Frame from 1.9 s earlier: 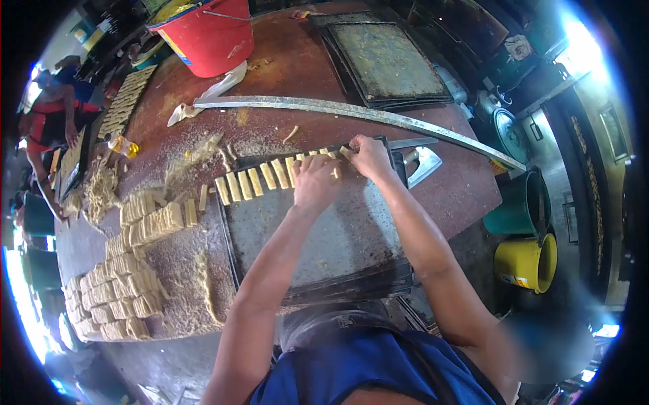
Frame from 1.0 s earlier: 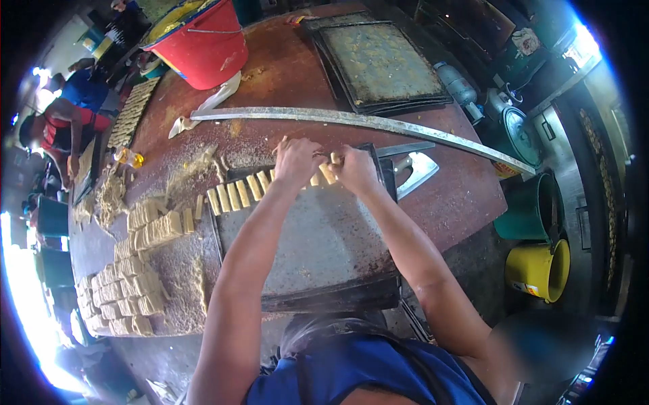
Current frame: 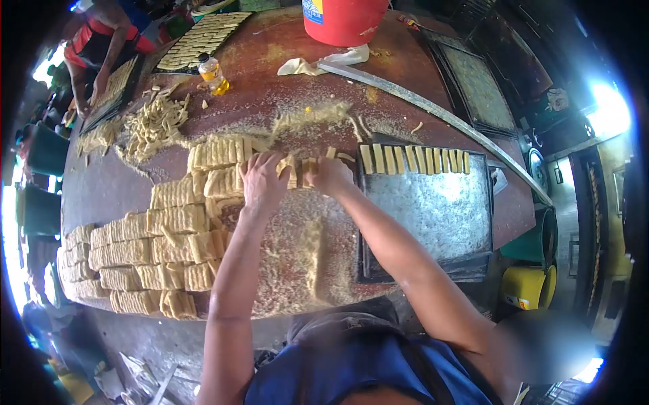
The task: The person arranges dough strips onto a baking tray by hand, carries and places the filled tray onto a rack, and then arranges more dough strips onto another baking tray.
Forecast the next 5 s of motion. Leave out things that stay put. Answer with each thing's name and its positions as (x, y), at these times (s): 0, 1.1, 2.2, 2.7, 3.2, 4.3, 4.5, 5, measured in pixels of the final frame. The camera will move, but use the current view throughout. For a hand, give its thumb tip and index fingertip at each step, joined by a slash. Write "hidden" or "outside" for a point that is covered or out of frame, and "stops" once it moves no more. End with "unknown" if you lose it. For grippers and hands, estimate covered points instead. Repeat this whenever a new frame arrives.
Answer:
small bunch of dough strips: (309, 172) (471, 160) (479, 164) (486, 167) (487, 159) (480, 165) stops
long block of sliced dough strips: (241, 180) (241, 180) (241, 180) (241, 180) (241, 180) (266, 177) (263, 176) (284, 205)
left hand: (287, 170)/(279, 155) (349, 139)/(332, 125) (480, 175)/(473, 163) (489, 155)/(484, 155) (489, 164)/(488, 152) (239, 202)/(242, 161) (248, 202)/(246, 160) (281, 233)/(271, 193)
right hand: (309, 178)/(317, 167) (476, 164)/(474, 162) (486, 164)/(484, 161) (497, 168)/(495, 162) (492, 163)/(494, 159) (291, 169)/(297, 177) (281, 159)/(286, 173) (311, 178)/(315, 182)

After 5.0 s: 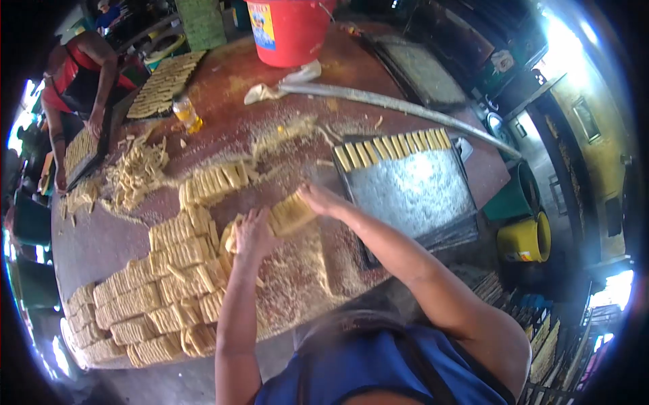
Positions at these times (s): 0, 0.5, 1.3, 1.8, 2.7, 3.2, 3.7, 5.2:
long block of sliced dough strips: (279, 219) (287, 220) (290, 217) (290, 217) (290, 217) (290, 217) (292, 214) (291, 227)
small bunch of dough strips: hidden hidden (362, 173) (364, 169) (378, 176) (379, 179) (371, 180) (371, 180)
left hand: (284, 242)/(266, 208) (317, 234)/(294, 203) (358, 203)/(354, 184) (360, 203)/(357, 181) (378, 193)/(374, 173) (377, 192)/(369, 172) (299, 237)/(275, 201) (386, 192)/(382, 179)
right hand: (297, 187)/(301, 191) (296, 199)/(296, 196) (362, 179)/(365, 167) (365, 174)/(361, 168) (380, 169)/(383, 162) (390, 163)/(390, 161) (302, 201)/(307, 199) (397, 172)/(399, 164)

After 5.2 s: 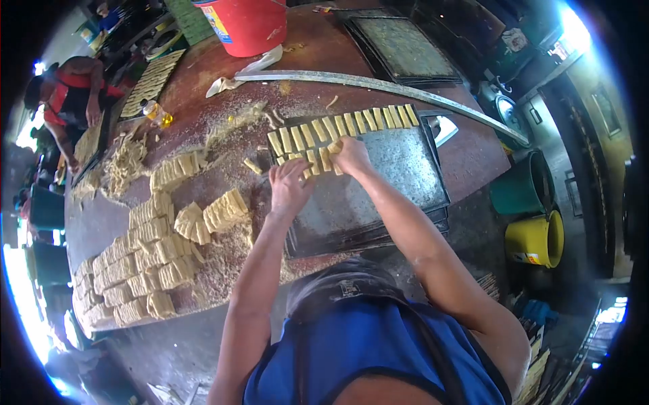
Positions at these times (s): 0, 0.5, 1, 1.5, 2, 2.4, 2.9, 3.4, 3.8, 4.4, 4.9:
small bunch of dough strips: (335, 148) (354, 144) (352, 143) (372, 137) (382, 143) (375, 145) (357, 150) (357, 150) (357, 150) (357, 150) hidden
small bunch of dough strips: hidden hidden hidden hidden hidden hidden hidden (244, 195) (391, 138) (407, 132) (415, 131)
left hand: (313, 178)/(308, 164) (339, 174)/(335, 155) (353, 169)/(347, 152) (361, 165)/(359, 147) (377, 162)/(375, 144) (358, 159)/(354, 141) (229, 226)/(211, 201) (229, 223)/(208, 201) (300, 172)/(294, 160) (406, 155)/(403, 138) (401, 155)/(400, 136)
right hand: (333, 156)/(339, 146) (351, 148)/(357, 140) (352, 146)/(359, 138) (369, 141)/(371, 132) (388, 146)/(390, 142) (388, 132)/(388, 130) (225, 202)/(234, 200) (235, 186)/(238, 184) (387, 142)/(391, 128) (405, 136)/(410, 128) (417, 136)/(416, 127)

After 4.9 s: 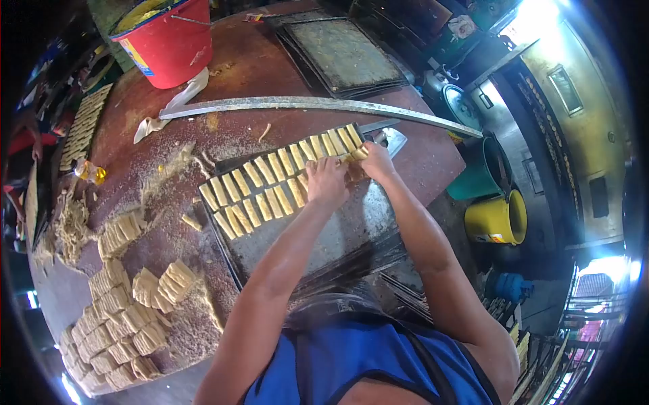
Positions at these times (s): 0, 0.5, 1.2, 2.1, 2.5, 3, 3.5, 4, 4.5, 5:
small bunch of dough strips: (360, 154) (359, 156) (376, 151) (250, 247) (250, 251) (249, 255) (245, 254) (255, 248) (247, 250) (247, 250)
left hand: (346, 187)/(343, 166) (353, 182)/(350, 165) (350, 183)/(345, 163) (243, 270)/(234, 256) (248, 273)/(237, 254) (245, 274)/(237, 258) (245, 272)/(235, 257) (254, 269)/(248, 250) (181, 295)/(158, 270) (183, 296)/(159, 275)
right hand: (363, 159)/(360, 148) (359, 163)/(362, 150) (372, 160)/(373, 152) (260, 247)/(254, 233) (260, 247)/(261, 229) (259, 250)/(264, 243) (249, 252)/(251, 247) (259, 244)/(261, 234) (184, 257)/(191, 245) (176, 269)/(183, 254)

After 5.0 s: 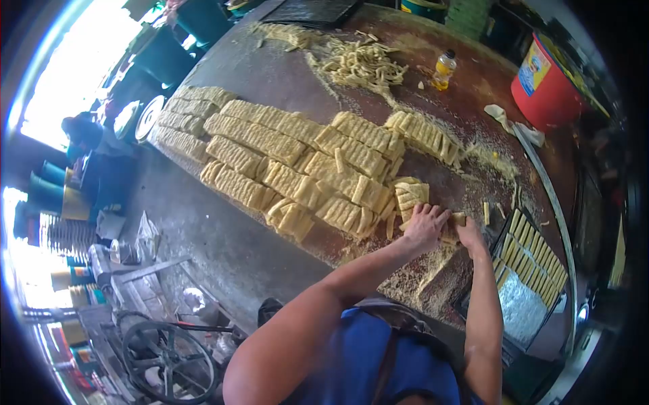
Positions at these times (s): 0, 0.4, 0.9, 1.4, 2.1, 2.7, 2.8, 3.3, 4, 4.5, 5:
long block of sliced dough strips: (451, 227) (448, 230) (445, 233) (445, 233) (445, 233) (445, 233) (445, 233) (445, 233) (445, 233) (442, 231) (431, 227)
small bunch of dough strips: hidden (469, 227) (508, 276) (515, 289) (519, 292) stops
left hand: (439, 243)/(447, 211) (444, 251)/(451, 217) (498, 282)/(506, 270) (503, 310)/(515, 297) (514, 312)/(523, 299) (529, 300)/(526, 294) (526, 291)/(527, 280) (518, 303)/(526, 293) (467, 270)/(469, 261) (433, 242)/(440, 223) (433, 244)/(441, 222)
right hand: (452, 222)/(459, 219) (464, 229)/(465, 222) (505, 282)/(512, 277) (513, 295)/(523, 290) (524, 293)/(525, 293) (526, 298)/(526, 298) (526, 297)/(527, 295) (523, 298)/(529, 293) (522, 295)/(527, 293) (468, 243)/(470, 239) (450, 232)/(453, 232)

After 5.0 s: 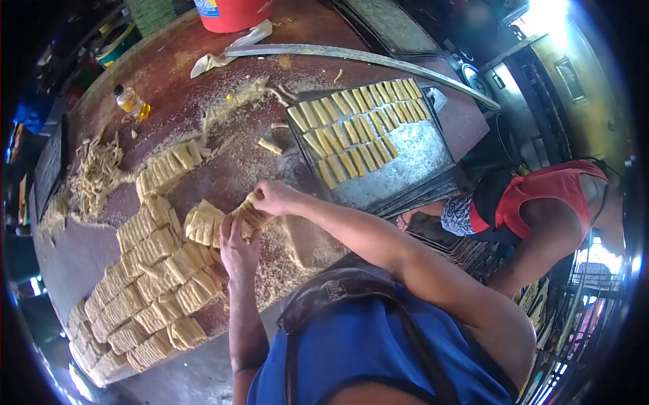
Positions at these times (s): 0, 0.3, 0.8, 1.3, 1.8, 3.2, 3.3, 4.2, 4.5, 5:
small bunch of dough strips: (259, 208) (309, 167) (397, 138) (394, 152) (345, 194) (372, 180) (373, 180) (382, 181) (365, 192) (365, 192)
left hand: (256, 232)/(238, 213) (249, 221)/(232, 210) (291, 197)/(285, 185) (302, 206)/(294, 191) (332, 214)/(326, 196) (367, 213)/(365, 193) (366, 213)/(366, 193) (379, 195)/(375, 181) (250, 230)/(239, 221) (245, 234)/(231, 221)
right hand: (258, 203)/(262, 197) (310, 154)/(300, 157) (396, 140)/(399, 131) (394, 152)/(391, 145) (342, 202)/(348, 189) (373, 183)/(376, 170) (374, 182)/(377, 171) (387, 165)/(387, 160) (294, 195)/(290, 185) (243, 219)/(247, 211)

